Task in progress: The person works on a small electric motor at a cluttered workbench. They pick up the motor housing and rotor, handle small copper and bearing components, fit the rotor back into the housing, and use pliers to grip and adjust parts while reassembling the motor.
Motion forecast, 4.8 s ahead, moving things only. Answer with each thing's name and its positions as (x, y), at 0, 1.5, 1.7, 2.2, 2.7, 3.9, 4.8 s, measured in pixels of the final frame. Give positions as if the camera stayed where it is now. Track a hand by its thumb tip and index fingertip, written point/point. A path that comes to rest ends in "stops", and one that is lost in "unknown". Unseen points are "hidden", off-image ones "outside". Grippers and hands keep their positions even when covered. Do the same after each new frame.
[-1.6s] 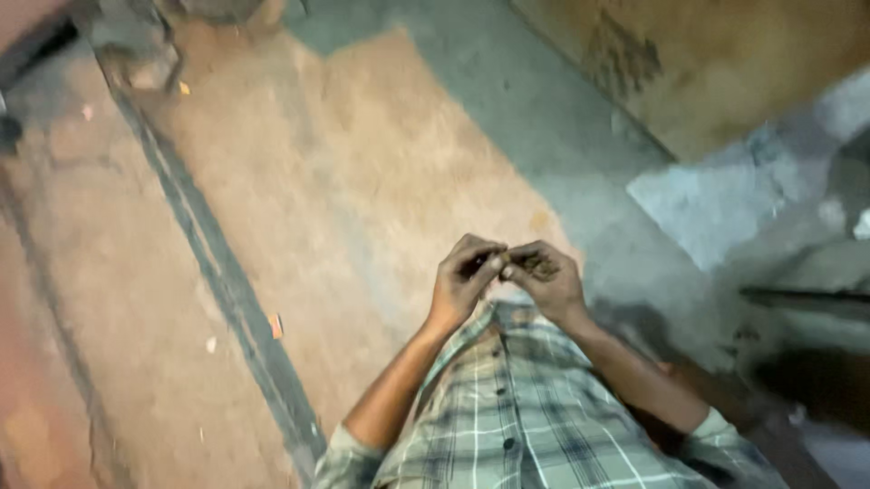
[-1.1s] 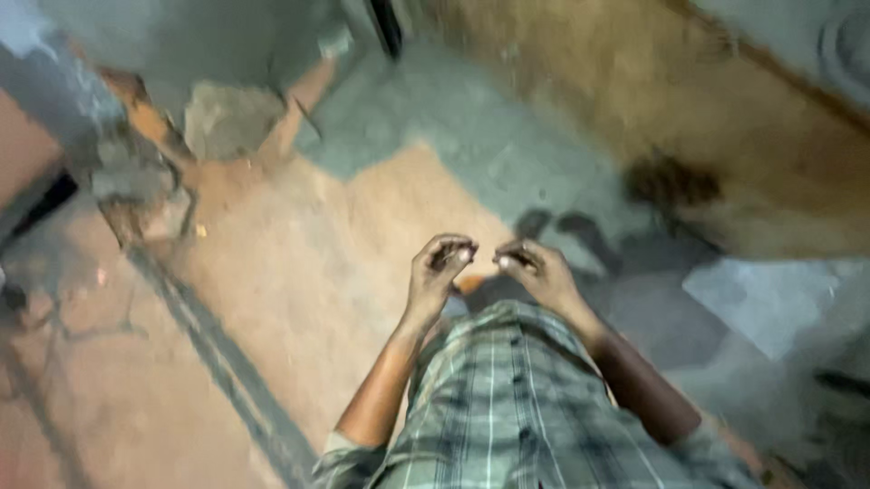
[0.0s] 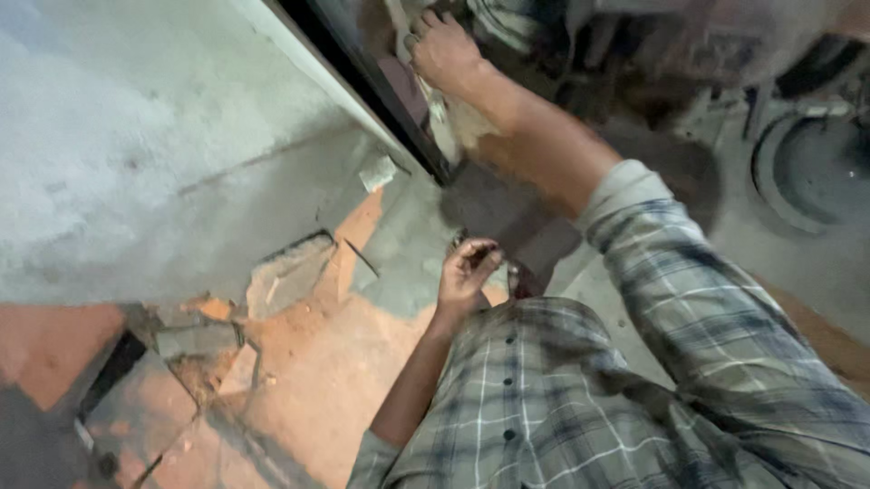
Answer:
yellow power lead wires: hidden (536, 34) (505, 8) outside outside stops
left hand: (497, 255)/(496, 246) (471, 125)/(470, 108) (479, 143)/(480, 129) (453, 193)/(453, 184) (479, 197)/(483, 196) (528, 125)/(540, 123) (530, 120)/(536, 118)
right hand: (411, 62)/(410, 46) outside unknown

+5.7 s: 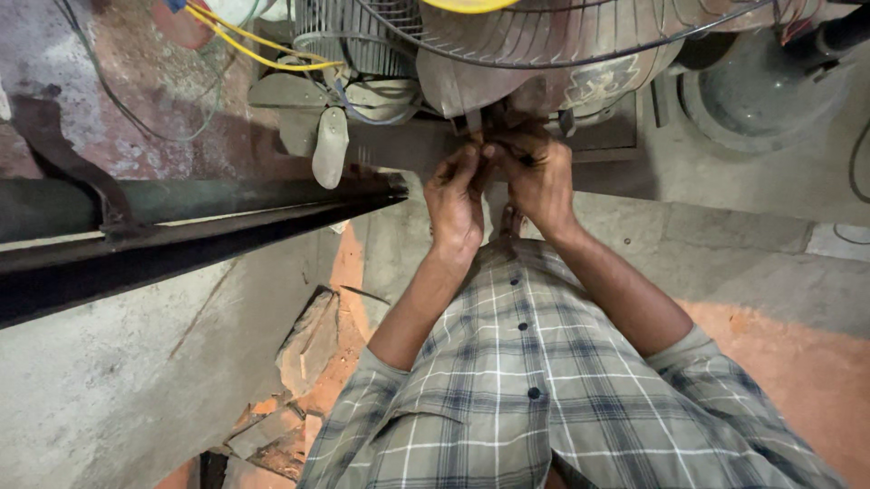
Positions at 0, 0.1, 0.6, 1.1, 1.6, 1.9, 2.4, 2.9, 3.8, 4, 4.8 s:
small brass bushing: (477, 139) (476, 135) (469, 122) (457, 103) (450, 93) (446, 88) (434, 74) stops
left hand: (469, 155)/(471, 150) (467, 152)/(470, 147) (459, 140)/(462, 137) (448, 122)/(452, 121) (441, 110)/(444, 109) (437, 107)/(440, 105) (427, 92)/(430, 88) (421, 85)/(422, 80) (427, 90)/(432, 82) stops
right hand: (491, 149)/(490, 134) (490, 146)/(489, 133) (482, 130)/(488, 125) (470, 112)/(474, 107) (462, 98)/(466, 89) (461, 96)/(463, 95) (452, 83)/(453, 75) (443, 75)/(449, 70) (440, 86)/(442, 67) stops

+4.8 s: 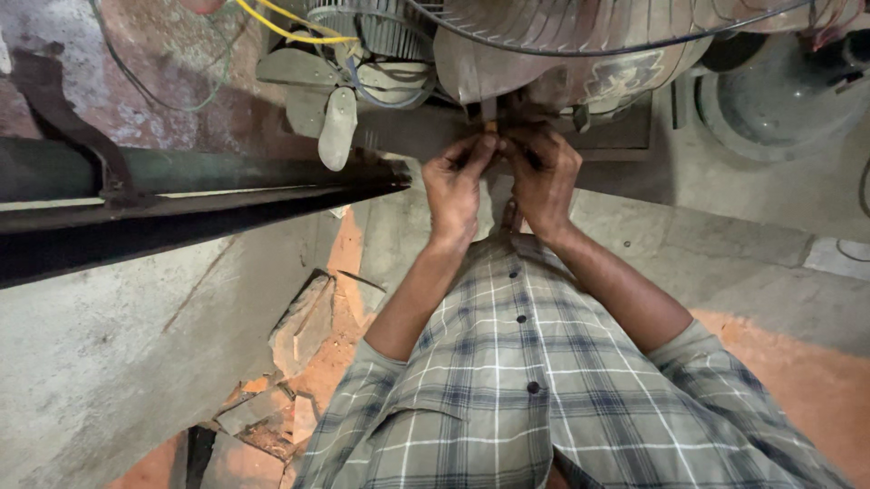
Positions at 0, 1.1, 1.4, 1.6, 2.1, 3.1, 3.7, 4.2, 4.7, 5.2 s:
left hand: (489, 142)/(493, 135) (490, 143)/(493, 135) (491, 141)/(493, 133) (495, 141)/(492, 130) (492, 137)/(486, 129) (484, 131)/(480, 124) stops
right hand: (502, 142)/(508, 130) (506, 139)/(512, 127) (507, 137)/(512, 126) (506, 138)/(513, 126) (501, 138)/(508, 119) (492, 128)/(501, 119) stops

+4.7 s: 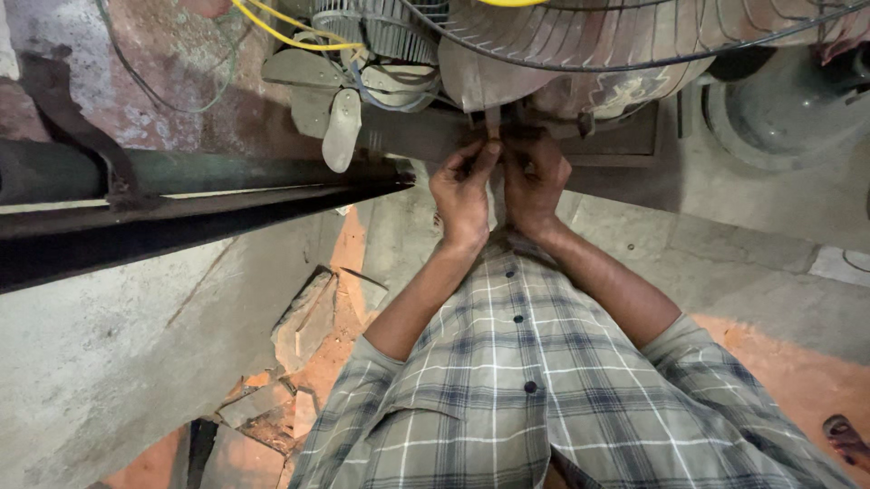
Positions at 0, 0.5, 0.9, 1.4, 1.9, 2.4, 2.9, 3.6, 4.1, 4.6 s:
small brass bushing: (493, 133) (493, 135) (492, 137) (491, 139) (494, 141) (491, 141) (491, 143) (489, 146) (491, 145) (488, 154)
left hand: (492, 151)/(488, 143) (492, 152)/(487, 143) (491, 155)/(487, 144) (490, 156)/(486, 146) (493, 158)/(488, 148) (491, 159)/(487, 150) (490, 161)/(488, 152) (489, 160)/(485, 151) (489, 162)/(485, 152) (487, 168)/(483, 158)
right hand: (506, 143)/(512, 138) (505, 145)/(511, 140) (504, 147)/(509, 142) (503, 149)/(509, 143) (507, 150)/(511, 145) (504, 151)/(509, 147) (504, 152)/(510, 149) (503, 157)/(508, 152) (504, 154)/(509, 150) (523, 170)/(525, 162)

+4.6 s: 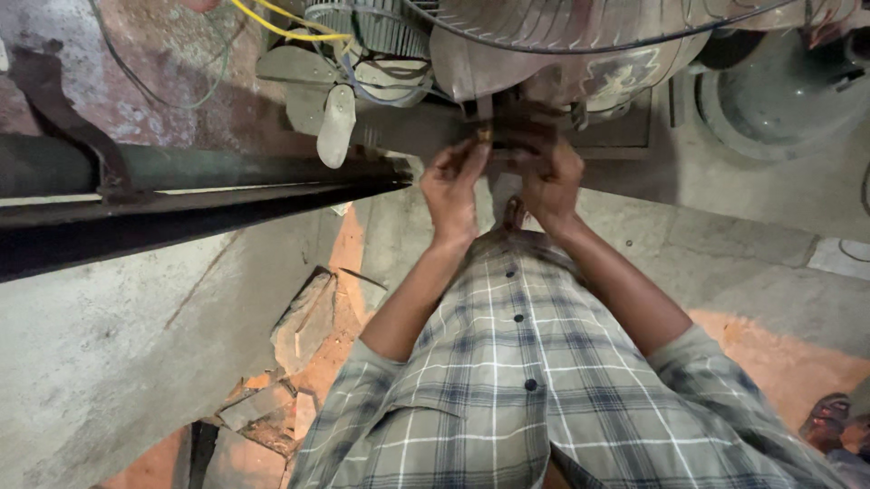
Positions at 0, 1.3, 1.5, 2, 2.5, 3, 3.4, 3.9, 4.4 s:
small brass bushing: (484, 134) (462, 172) (471, 176) (562, 256) (659, 404) outside outside outside outside
left hand: (483, 149)/(479, 138) (452, 188)/(461, 180) (459, 190)/(466, 184) (545, 261)/(557, 252) (637, 393)/(642, 385) outside outside outside outside
right hand: (519, 150)/(521, 142) (591, 113)/(573, 122) (578, 119)/(580, 130) (570, 268)/(570, 247) (677, 430)/(684, 417) outside outside outside outside

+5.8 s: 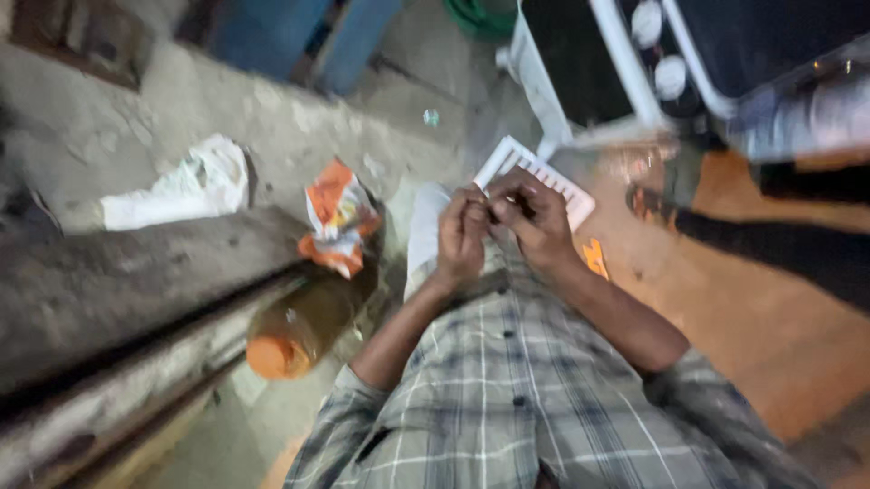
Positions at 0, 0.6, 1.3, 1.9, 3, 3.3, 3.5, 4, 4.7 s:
small brass bushing: (488, 201) outside outside outside outside outside outside outside outside
left hand: (475, 206)/(484, 210) outside outside outside outside outside outside outside outside
right hand: (493, 205)/(491, 200) outside outside outside outside outside outside outside outside

